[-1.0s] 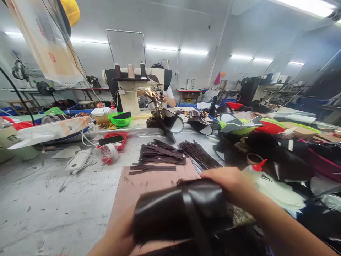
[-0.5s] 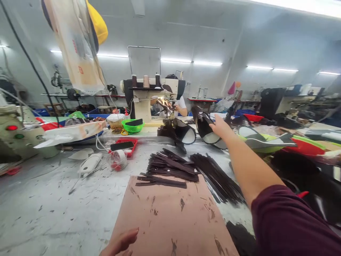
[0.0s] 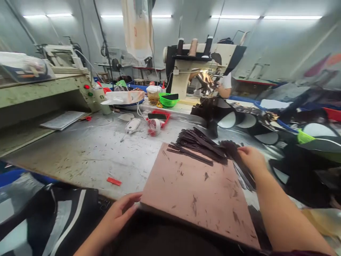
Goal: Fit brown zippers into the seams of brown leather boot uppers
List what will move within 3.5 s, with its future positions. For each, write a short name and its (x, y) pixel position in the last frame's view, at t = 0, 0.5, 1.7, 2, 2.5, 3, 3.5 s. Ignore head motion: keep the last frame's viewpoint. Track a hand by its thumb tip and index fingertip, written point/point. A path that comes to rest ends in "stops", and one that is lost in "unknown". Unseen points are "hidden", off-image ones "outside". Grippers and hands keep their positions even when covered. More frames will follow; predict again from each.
brown zipper: (191, 156) (193, 157) (201, 192) (211, 199) (194, 196) (217, 206) (218, 210)
brown zipper: (189, 151) (189, 151) (201, 163) (200, 146) (204, 148) hidden hidden
left hand: (139, 204)/(144, 194) (180, 202)/(188, 195) (199, 151)/(196, 148) (197, 147)/(195, 144) (196, 149)/(197, 147) (192, 193)/(189, 193) (190, 196)/(192, 195)

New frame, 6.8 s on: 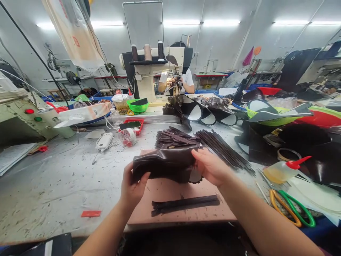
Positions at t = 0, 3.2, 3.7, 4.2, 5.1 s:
brown leather boot upper with gold buckle: (166, 164) (182, 174) (182, 174) (181, 172) (181, 169)
left hand: (148, 172)/(140, 162) (165, 229)/(163, 218) (172, 230)/(170, 204) (177, 230)/(180, 213) (192, 224)/(194, 211)
right hand: (190, 148)/(187, 152) (187, 211)/(179, 201) (187, 210)/(178, 201) unknown

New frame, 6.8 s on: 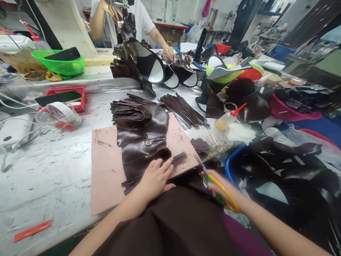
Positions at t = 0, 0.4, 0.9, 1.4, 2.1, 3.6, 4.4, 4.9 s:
brown zipper: (156, 171) (155, 171) (155, 172) (148, 174) (149, 174) (149, 177) (150, 179) (153, 181)
scissors with yellow and green handles: (218, 189) (192, 185) (191, 185) (221, 169) (227, 141) stops
left hand: (175, 185)/(173, 166) (174, 186)/(173, 166) (174, 184)/(173, 166) (173, 181)/(172, 165) (172, 181)/(172, 165) (175, 166)/(173, 169) (176, 173)/(176, 170) (130, 173)/(120, 163)
right hand: (207, 180)/(203, 171) (184, 184)/(182, 179) (183, 183)/(182, 182) (211, 162)/(207, 161) (191, 159)/(185, 152) (178, 167)/(177, 168) (190, 171)/(192, 171) (160, 148)/(162, 152)

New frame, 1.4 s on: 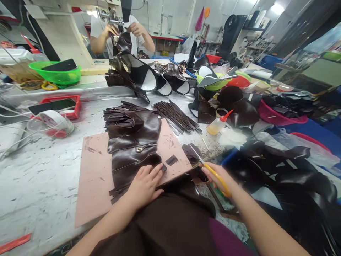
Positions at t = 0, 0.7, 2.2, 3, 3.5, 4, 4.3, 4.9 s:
brown leather boot upper with gold buckle: (134, 148) (135, 147) (135, 151) (136, 152) (136, 153) (124, 154) (129, 163) (133, 164)
brown zipper: (137, 182) (138, 182) (138, 185) (137, 187) (142, 189) (133, 182) hidden hidden
scissors with yellow and green handles: (212, 175) (219, 147) stops
left hand: (163, 188)/(162, 172) (162, 189)/(162, 172) (164, 173)/(163, 176) (164, 181)/(164, 177) (119, 181)/(110, 171) (88, 179)/(99, 157) (110, 193)/(115, 188) (113, 199)/(122, 192)
right hand: (200, 168)/(198, 167) (181, 166)/(175, 159) (168, 174)/(167, 176) (177, 178)/(179, 178) (148, 155)/(151, 159) (159, 129)/(156, 128) (175, 119)/(175, 133) (160, 132)/(157, 136)

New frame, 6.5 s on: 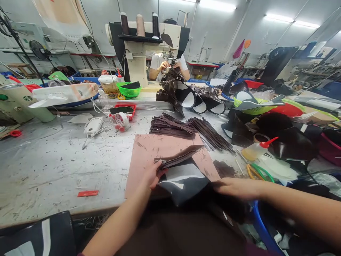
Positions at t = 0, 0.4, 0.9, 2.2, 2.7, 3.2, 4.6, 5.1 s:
brown leather boot upper with gold buckle: (184, 178) (179, 175) (182, 171) (186, 175) (184, 174) stops
brown zipper: (178, 159) (179, 159) (180, 163) (174, 178) (171, 179) stops
left hand: (162, 161)/(161, 158) (162, 162)/(163, 158) (166, 161)/(166, 160) (168, 180)/(174, 178) (161, 181)/(167, 182) (162, 187)/(165, 193) (157, 189)/(163, 186) (161, 196)/(167, 190)
right hand: (212, 189)/(205, 192) (204, 176)/(192, 169) (178, 197)/(175, 190) (176, 184)/(176, 185) (174, 183)/(177, 187) (175, 186)/(177, 190) (171, 182)/(175, 183) (171, 183)/(175, 183)

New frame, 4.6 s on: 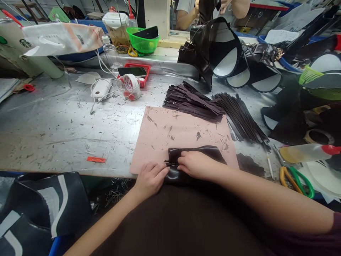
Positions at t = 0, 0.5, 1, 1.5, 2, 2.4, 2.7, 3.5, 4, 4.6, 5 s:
brown leather boot upper with gold buckle: (193, 164) (193, 163) (192, 161) (189, 162) (190, 161) (190, 160) (190, 159) (193, 160) (193, 160) (200, 163) (199, 161)
brown zipper: (178, 164) (178, 164) (177, 164) (185, 163) (187, 163) (187, 163) (187, 163) (191, 163) stops
left hand: (162, 172)/(169, 169) (165, 179)/(172, 174) (169, 180)/(175, 173) (166, 179)/(171, 175) (176, 183)/(176, 175) (182, 181)/(184, 175) (183, 179)/(185, 175) (191, 183)/(196, 171) (199, 186)/(207, 174) (207, 184)/(209, 174) (208, 183)/(211, 174)
right hand: (179, 167)/(183, 168) (178, 167)/(182, 168) (178, 165)/(181, 165) (195, 165)/(200, 170) (194, 165)/(198, 167) (193, 165)/(198, 167) (193, 164)/(198, 166) (209, 165)/(214, 172) (210, 165)/(216, 167) (226, 172)/(230, 176) (225, 170)/(229, 173)

